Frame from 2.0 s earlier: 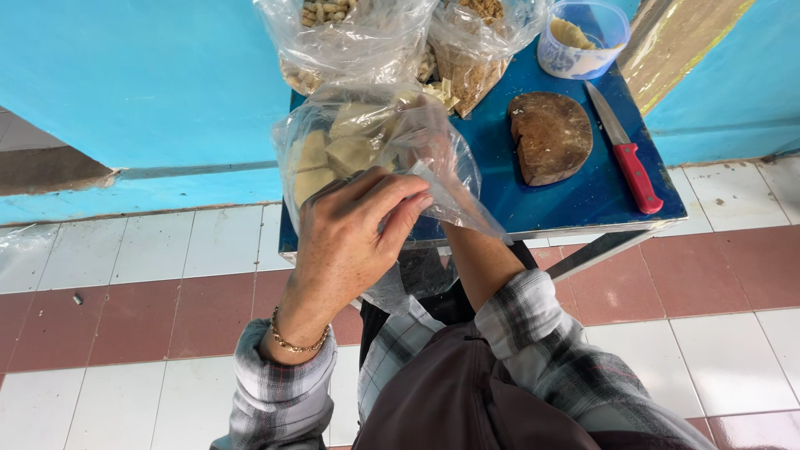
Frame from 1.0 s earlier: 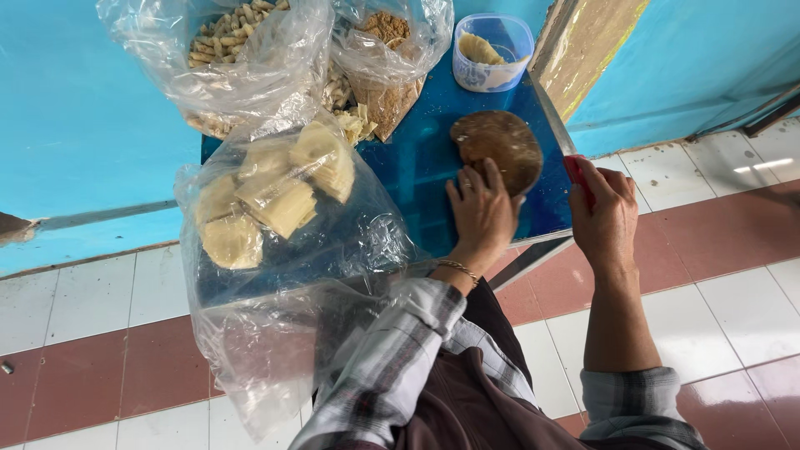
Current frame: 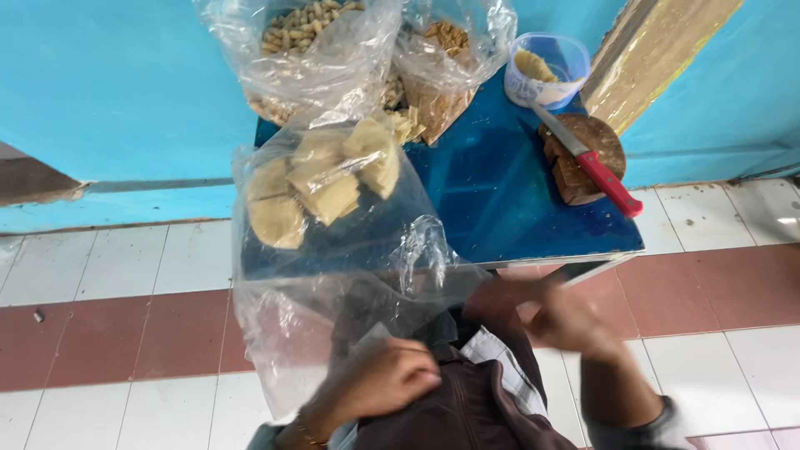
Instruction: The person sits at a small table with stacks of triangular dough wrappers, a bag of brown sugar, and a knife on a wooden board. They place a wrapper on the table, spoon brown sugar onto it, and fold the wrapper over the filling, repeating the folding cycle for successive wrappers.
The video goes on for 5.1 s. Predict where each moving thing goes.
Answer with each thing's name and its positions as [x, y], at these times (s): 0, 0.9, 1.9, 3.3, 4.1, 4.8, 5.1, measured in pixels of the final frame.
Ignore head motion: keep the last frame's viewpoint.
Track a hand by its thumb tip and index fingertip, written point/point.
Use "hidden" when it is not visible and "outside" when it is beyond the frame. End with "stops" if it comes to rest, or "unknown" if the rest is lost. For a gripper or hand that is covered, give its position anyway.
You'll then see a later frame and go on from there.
clear plastic bag of wrapper stacks: [335, 219] [310, 217] [312, 235] [313, 234] [284, 219] [275, 192] [285, 180]
stack of triangular dough wrappers: hidden hidden [433, 390] [454, 328] [415, 306] [437, 301] [470, 202]
left hand: [438, 374]/[434, 374] [321, 238]/[312, 210] [395, 401]/[415, 365] [277, 343]/[275, 315] [183, 276]/[199, 276] [374, 226]/[355, 174] [380, 209]/[366, 160]
right hand: [498, 319]/[483, 309] [341, 173]/[340, 160] [478, 387]/[461, 324] [454, 319]/[444, 274] [408, 309]/[390, 293] [434, 293]/[418, 256] [468, 188]/[459, 153]

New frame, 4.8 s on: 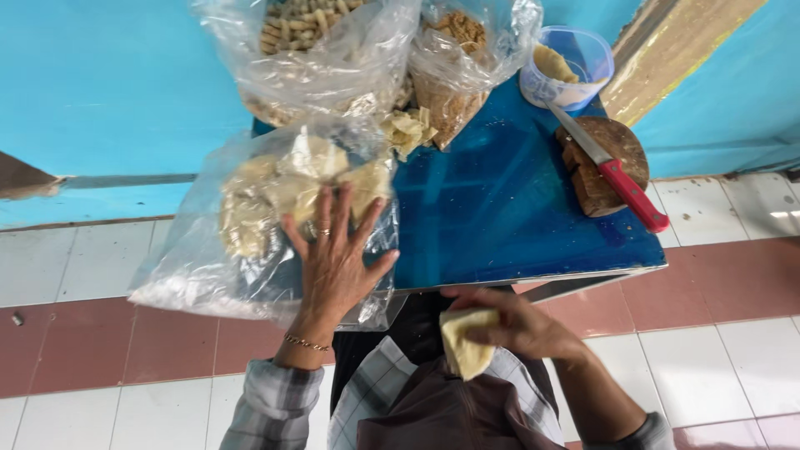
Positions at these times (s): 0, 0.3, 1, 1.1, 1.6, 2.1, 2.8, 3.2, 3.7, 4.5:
clear plastic bag of wrapper stacks: [288, 222] [295, 211] [314, 202] [314, 196] [281, 190] stops
stack of triangular dough wrappers: [469, 340] [506, 232] [419, 215] [398, 209] [464, 186] [430, 146] [415, 144] [424, 145] [415, 127] [417, 144]
left hand: [397, 255]/[377, 201] [403, 236]/[388, 182] [274, 147]/[233, 123] [283, 141]/[233, 112] [269, 133]/[225, 90] [402, 202]/[396, 173] [438, 192]/[427, 162] [437, 186]/[430, 164] [427, 177]/[423, 160] [432, 172]/[424, 136]
right hand: [471, 338]/[449, 292] [511, 223]/[498, 179] [418, 200]/[406, 168] [394, 194]/[386, 161] [469, 175]/[467, 152] [446, 142]/[453, 124] [438, 159]/[424, 126] [429, 111]/[416, 107] [428, 132]/[423, 121] [436, 120]/[433, 118]

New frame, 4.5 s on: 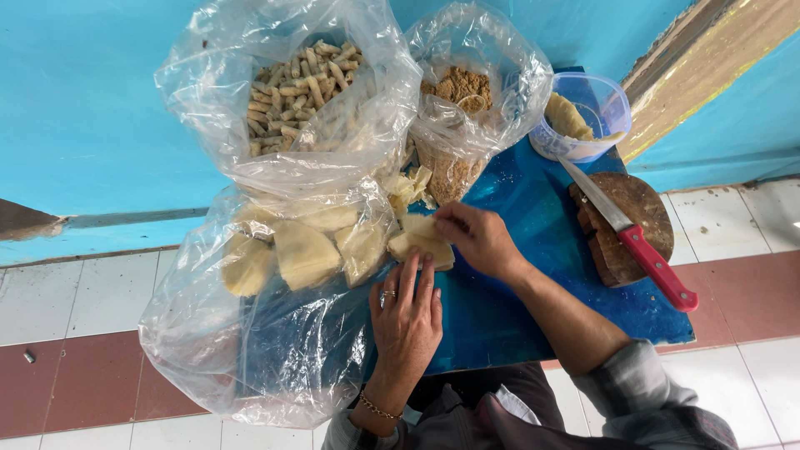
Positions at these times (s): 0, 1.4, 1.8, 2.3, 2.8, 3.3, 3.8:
thin triangular dough wrapper: [422, 225] hidden [479, 280] stops
thin triangular dough wrapper: hidden hidden hidden [438, 217] [539, 264] [552, 255] [500, 284]
left hand: [437, 291]/[427, 255] [394, 285]/[391, 257] [405, 288]/[399, 254] [427, 291]/[424, 260] [475, 301]/[466, 274] [476, 292]/[470, 290] [468, 294]/[467, 289]
right hand: [440, 225]/[436, 220] [408, 263]/[407, 244] [414, 255]/[410, 240] [451, 201]/[443, 201] [550, 255]/[540, 254] [563, 253]/[558, 248] [516, 315]/[505, 291]

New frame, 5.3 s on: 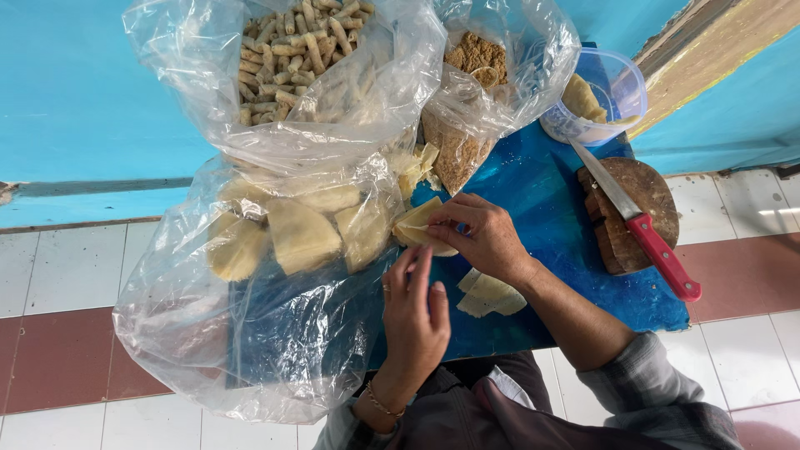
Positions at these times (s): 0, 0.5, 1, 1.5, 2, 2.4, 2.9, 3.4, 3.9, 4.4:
thin triangular dough wrapper: hidden [481, 191] [495, 295] [500, 291] [501, 297] stops
thin triangular dough wrapper: hidden hidden hidden hidden hidden hidden [424, 219] [455, 206] [546, 253] [504, 315]
left hand: [441, 281]/[429, 246] [453, 285]/[440, 238] [466, 292]/[471, 274] [490, 323]/[497, 303] [445, 297]/[452, 267] [422, 287]/[411, 246] [432, 290]/[420, 244] [438, 293]/[427, 242] [460, 301]/[466, 270] [488, 331]/[500, 312]
right hand: [432, 232]/[431, 221] [502, 182]/[496, 183] [530, 310]/[525, 297] [520, 333]/[510, 316] [447, 251]/[448, 231] [424, 250]/[431, 231] [440, 239]/[437, 229] [479, 189]/[474, 188] [576, 265]/[574, 258] [531, 352]/[529, 336]

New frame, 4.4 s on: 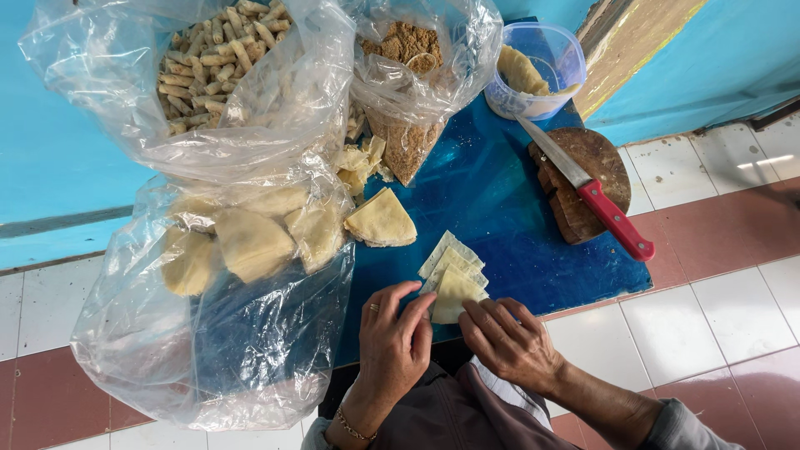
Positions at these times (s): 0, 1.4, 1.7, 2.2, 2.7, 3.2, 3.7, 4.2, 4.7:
translucent plastic tub of paste: [536, 71] [536, 71] [526, 64] [521, 71] [532, 70] [532, 69] [519, 74] stops
left hand: [423, 313]/[431, 293] [430, 316]/[440, 286] [433, 318]/[442, 288] [434, 318]/[444, 288] [435, 317]/[444, 287] [433, 321]/[442, 293] stops
right hand: [473, 329]/[466, 314] [487, 99]/[512, 38] [499, 109]/[518, 68] [508, 106]/[515, 46] [477, 102]/[483, 70] [480, 104]/[494, 80] [494, 136]/[497, 91] [483, 303]/[440, 288] [475, 266]/[438, 251]

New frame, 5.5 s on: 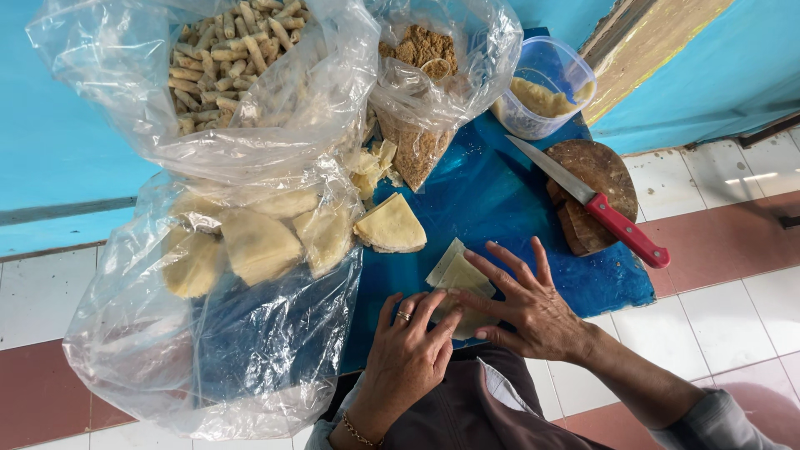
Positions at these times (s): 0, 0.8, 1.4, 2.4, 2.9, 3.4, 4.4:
left hand: [448, 336]/[457, 306] [450, 336]/[461, 307] [453, 349]/[464, 321] [449, 349]/[460, 322] stops
right hand: [476, 334]/[455, 304] [483, 313]/[455, 260] [523, 135]/[534, 105] [549, 136]/[538, 120] [523, 158]/[542, 117] [557, 148]/[556, 113] [413, 85]/[407, 88]

